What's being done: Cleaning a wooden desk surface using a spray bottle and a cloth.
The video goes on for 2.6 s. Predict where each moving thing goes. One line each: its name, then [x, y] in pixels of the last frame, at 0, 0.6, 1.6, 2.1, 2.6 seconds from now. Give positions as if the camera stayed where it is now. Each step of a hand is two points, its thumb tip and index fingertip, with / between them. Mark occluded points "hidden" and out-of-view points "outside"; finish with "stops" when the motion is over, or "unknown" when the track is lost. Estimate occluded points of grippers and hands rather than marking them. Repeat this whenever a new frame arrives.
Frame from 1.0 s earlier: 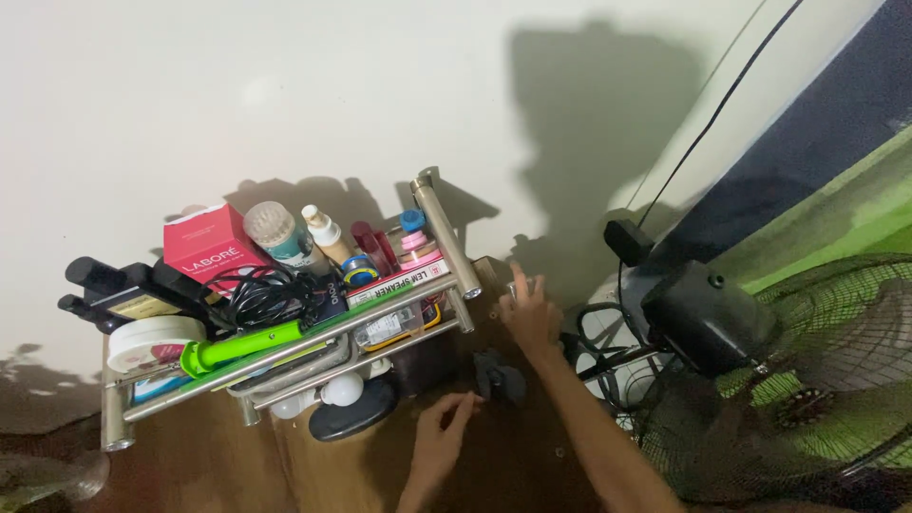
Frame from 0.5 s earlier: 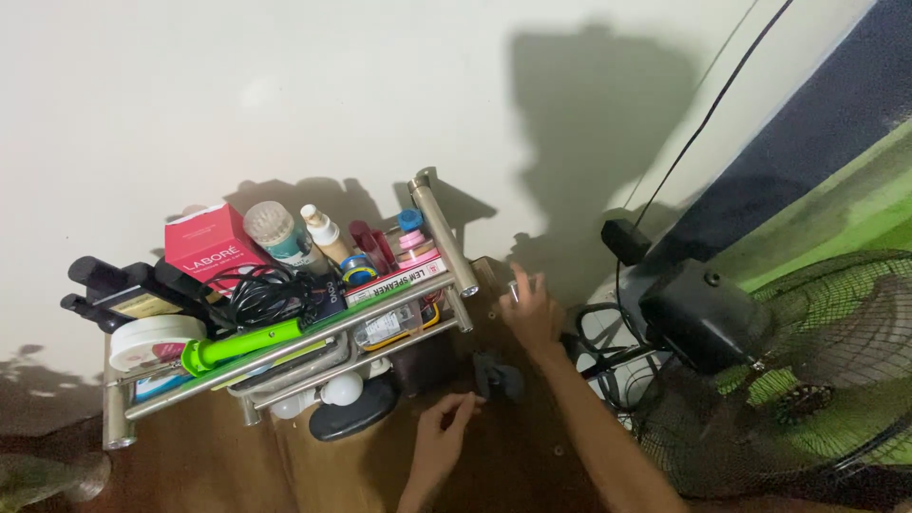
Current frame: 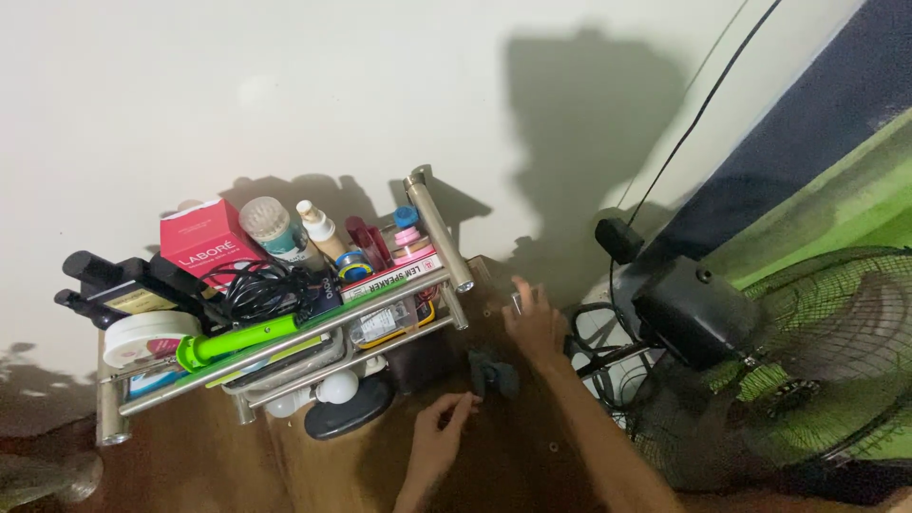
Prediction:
small clear spray bottle: [517, 305] [536, 349] [582, 434] [487, 448] [425, 466]
left hand: [468, 397]/[476, 407] [464, 417]/[473, 425] [473, 464]/[481, 471] [481, 473]/[466, 442] [414, 437]/[428, 431]
right hand: [506, 308]/[516, 276] [526, 347]/[539, 317] [575, 427]/[587, 400] [477, 461]/[510, 412] [425, 487]/[429, 431]

